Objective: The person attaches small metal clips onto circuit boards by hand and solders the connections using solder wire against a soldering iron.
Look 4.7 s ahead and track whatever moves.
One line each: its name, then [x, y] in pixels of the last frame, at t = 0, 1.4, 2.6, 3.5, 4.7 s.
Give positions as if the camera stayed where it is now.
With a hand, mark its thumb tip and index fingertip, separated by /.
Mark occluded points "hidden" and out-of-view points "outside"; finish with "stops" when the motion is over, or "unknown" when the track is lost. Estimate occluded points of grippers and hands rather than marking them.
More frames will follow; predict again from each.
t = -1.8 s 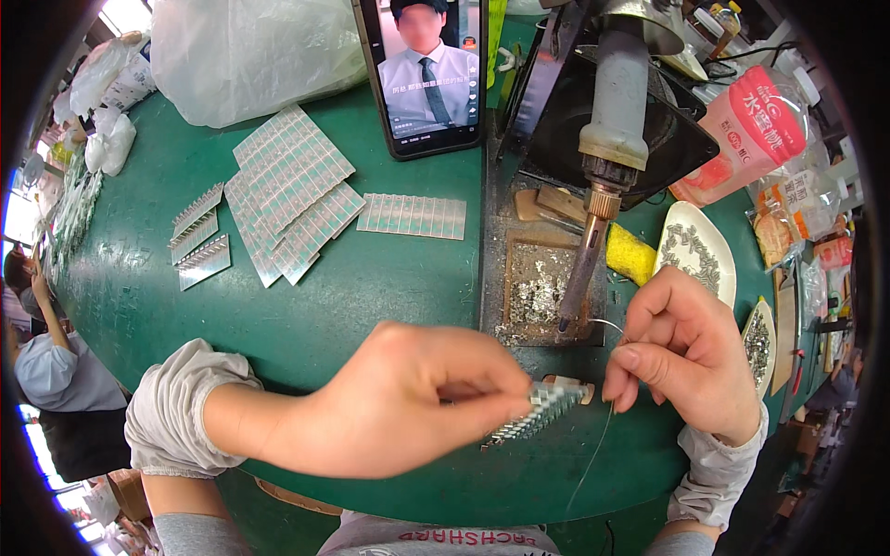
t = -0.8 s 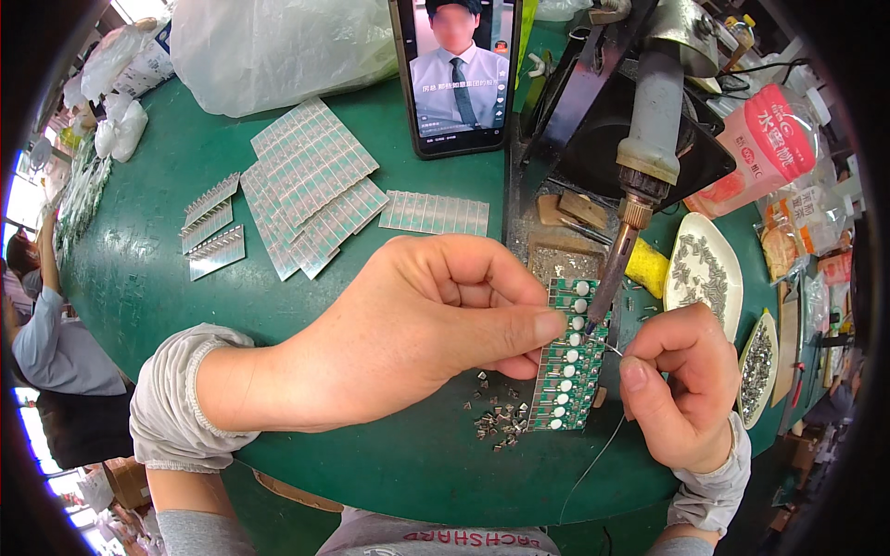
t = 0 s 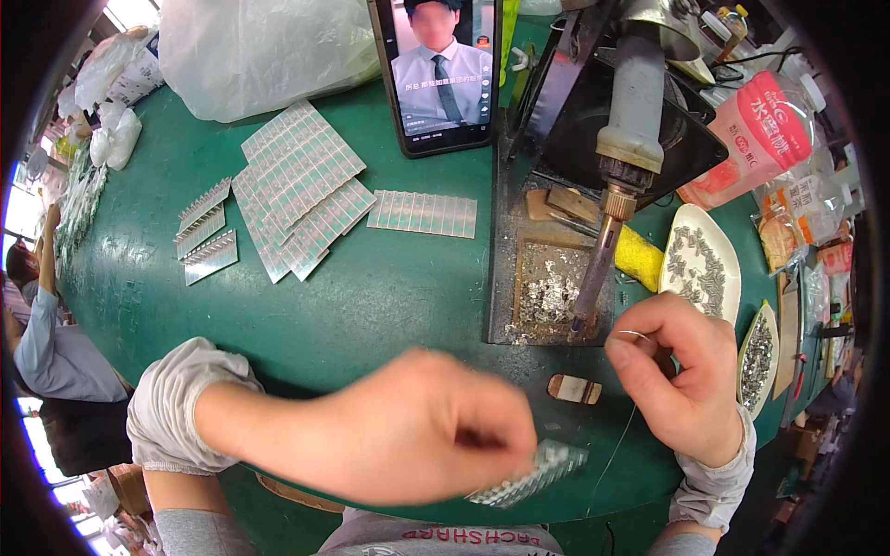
green circuit board strip: [531, 474] [533, 413] [568, 418] [555, 362] [554, 424]
solder wire: [633, 411] [587, 433] [613, 425] [630, 414] [629, 404]
left hand: [514, 462]/[521, 458] [513, 478]/[513, 459] [511, 430]/[517, 424] [534, 335]/[526, 322] [513, 472]/[515, 465]
right hand: [615, 353]/[625, 343] [599, 415]/[597, 399] [622, 389]/[637, 356] [626, 355]/[633, 342] [618, 341]/[627, 330]

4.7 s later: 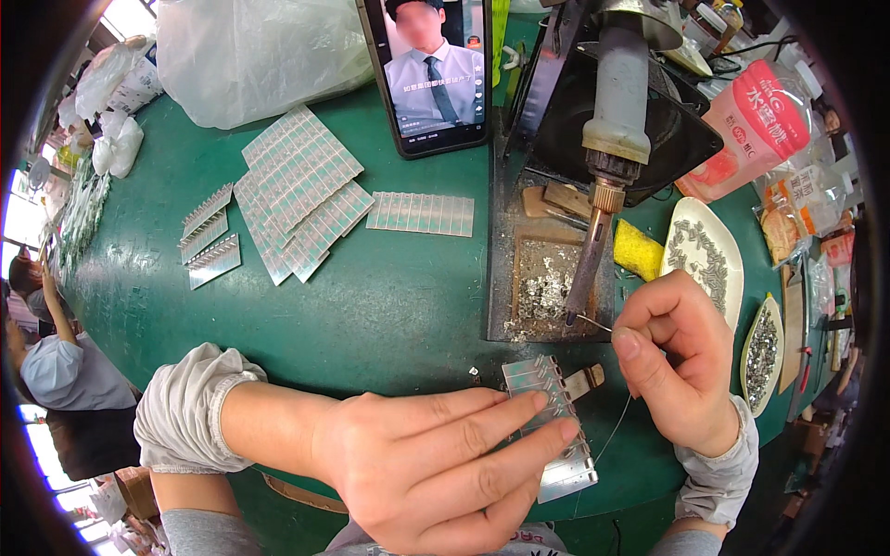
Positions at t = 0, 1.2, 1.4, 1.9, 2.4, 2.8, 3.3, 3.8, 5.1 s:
green circuit board strip: [552, 421] [557, 349] [557, 350] [547, 406] [550, 432] [543, 395] [534, 392] [535, 401] [540, 372]
solder wire: [629, 400] [627, 402] [626, 403] [696, 384] [666, 434] [603, 458] [599, 458] [602, 428] [623, 407]
left hand: [512, 469]/[514, 462] [532, 321]/[514, 317] [533, 319]/[515, 315] [531, 391]/[523, 382] [520, 480]/[508, 470] [520, 458]/[504, 449] [507, 461]/[500, 445] [509, 466]/[504, 450] [524, 351]/[522, 333]
right hand: [615, 336]/[624, 326] [617, 348]/[630, 334] [617, 351]/[629, 333] [681, 314]/[687, 300] [649, 350]/[654, 343] [581, 433]/[587, 414] [577, 429]/[584, 413] [596, 410]/[604, 359] [615, 352]/[621, 335]

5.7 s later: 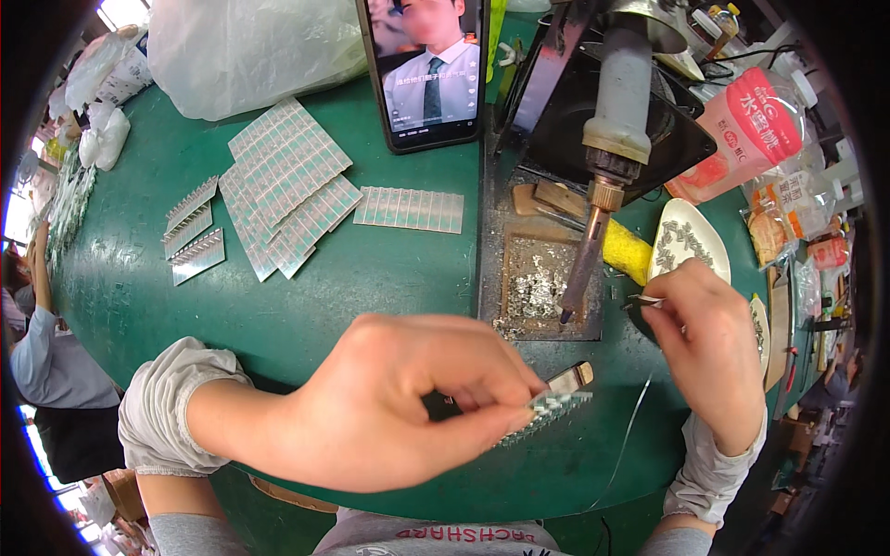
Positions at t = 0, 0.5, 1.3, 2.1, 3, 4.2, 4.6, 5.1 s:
green circuit board strip: [542, 414] [528, 389] [513, 367] [561, 412] [536, 382] [167, 256] stops
solder wire: [647, 385] [620, 390] [578, 432] [595, 409] [607, 408] [577, 462] [557, 456] [543, 437]
small taped wooden jig: [569, 379] [569, 379] [569, 379] [569, 379] [569, 379] [503, 388] [487, 361] [493, 356]
left hand: [507, 415]/[511, 407] [498, 446]/[495, 451] [500, 431]/[518, 419] [501, 422]/[517, 421] [515, 350]/[514, 333] [482, 397]/[482, 376] [463, 368]/[462, 358] [476, 360]/[468, 353]
right hand: [658, 308]/[663, 298] [640, 324]/[643, 316] [570, 411]/[575, 396] [611, 366]/[626, 344] [598, 350]/[613, 340] [529, 400]/[539, 373] [531, 426]/[529, 407] [547, 415]/[548, 406]

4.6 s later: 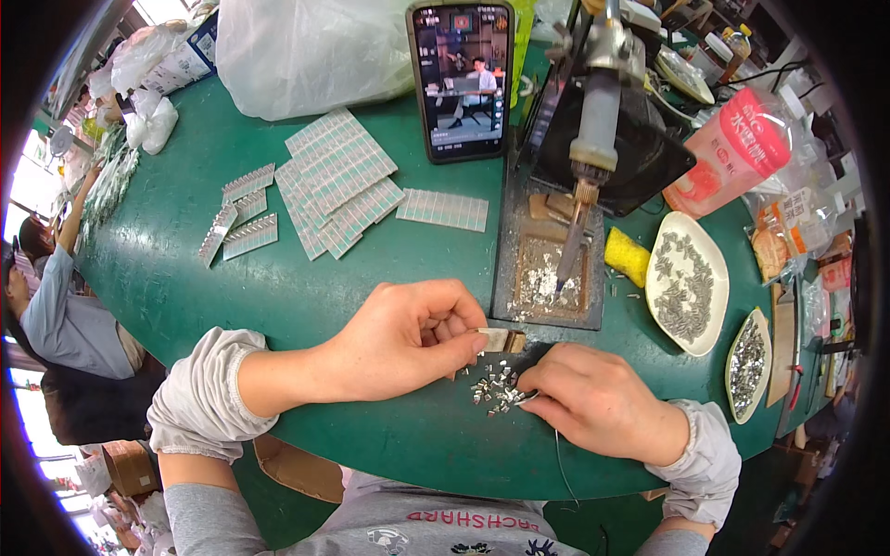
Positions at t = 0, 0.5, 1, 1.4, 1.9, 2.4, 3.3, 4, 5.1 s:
green circuit board strip: [442, 210] [442, 210] [442, 210] [442, 210] [442, 210] [442, 210] [442, 210] [453, 199] [523, 273]
solder wire: [556, 435] [544, 416] [551, 397] [557, 414] [536, 416] [556, 385] [559, 388] [562, 402] [567, 396]
small taped wooden jig: [498, 341] [506, 335] [527, 363] [532, 359] [520, 310] [527, 347] [529, 376] [519, 357] [523, 346]
left hand: [477, 347]/[477, 339] [489, 340]/[483, 335] [517, 366]/[514, 364] [515, 353]/[513, 355] [499, 311]/[491, 311] [509, 345]/[503, 347] [510, 379]/[508, 374] [427, 227]/[433, 202] [505, 307]/[487, 297]
right hand: [534, 407]/[533, 387] [548, 397]/[549, 386] [550, 369]/[555, 356] [550, 369]/[556, 358] [525, 383]/[516, 363] [559, 371]/[565, 355] [557, 368]/[554, 356] [549, 374]/[553, 339] [553, 363]/[557, 334]

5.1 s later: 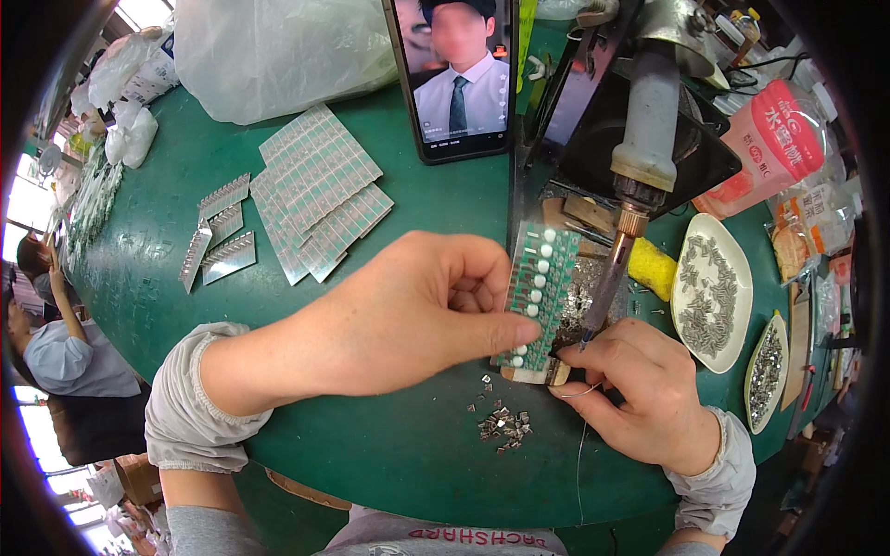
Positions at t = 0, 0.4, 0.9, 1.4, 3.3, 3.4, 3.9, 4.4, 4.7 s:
green circuit board strip: [537, 299] [548, 316] [549, 313] [555, 266] [563, 283] [565, 301] [550, 289] [545, 298] [541, 298]
solder wire: [584, 430] [579, 431] [583, 419] [614, 419] [614, 414] [620, 430] [574, 491] [559, 451] [563, 446]
small taped wooden jig: [535, 371] [553, 376] [562, 370] [589, 333] [593, 356] [589, 373] [575, 353] [565, 358] [560, 357]
left hand: [514, 334]/[493, 324] [529, 357]/[508, 347] [534, 353]/[525, 342] [550, 311]/[545, 286] [553, 341]/[539, 316] [555, 352]/[542, 330] [541, 335]/[517, 323] [535, 343]/[519, 328] [534, 341]/[517, 330]
right hand: [568, 391]/[574, 361] [567, 388]/[570, 360] [579, 386]/[583, 351] [608, 368]/[627, 359] [604, 374]/[633, 368] [610, 387]/[634, 379] [545, 441]/[539, 425] [557, 433]/[556, 416] [561, 430]/[562, 414]

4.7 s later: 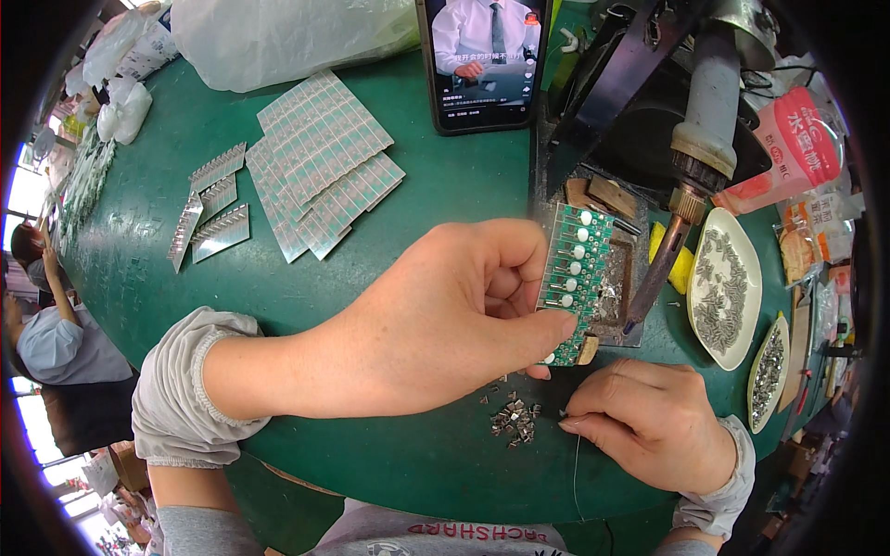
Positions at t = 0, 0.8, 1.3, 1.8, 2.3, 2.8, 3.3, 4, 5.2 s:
green circuit board strip: [573, 285] [574, 308] [554, 332] [539, 265] [547, 302] [561, 327] [562, 320] [567, 331] [602, 286]
solder wire: [578, 442] [589, 413] [586, 444] [571, 433] [593, 403] [597, 411] [603, 417] [599, 423] [637, 416]
small taped wooden jig: [585, 349] [591, 361] [578, 374] [571, 310] [572, 349] [580, 380] [587, 363] [585, 369] [634, 334]
left hand: [558, 331]/[541, 318] [559, 353]/[544, 344] [559, 359]/[542, 355] [545, 295]/[530, 292] [548, 333]/[520, 328] [564, 361]/[552, 355] [563, 358]/[563, 332] [559, 374]/[561, 327] [589, 343]/[597, 265]
right hand: [577, 424]/[580, 408] [592, 388]/[604, 372] [588, 391]/[587, 376] [571, 390]/[562, 370] [606, 387]/[607, 368] [586, 375]/[595, 361] [591, 381]/[603, 345] [585, 384]/[600, 351] [627, 356]/[663, 351]

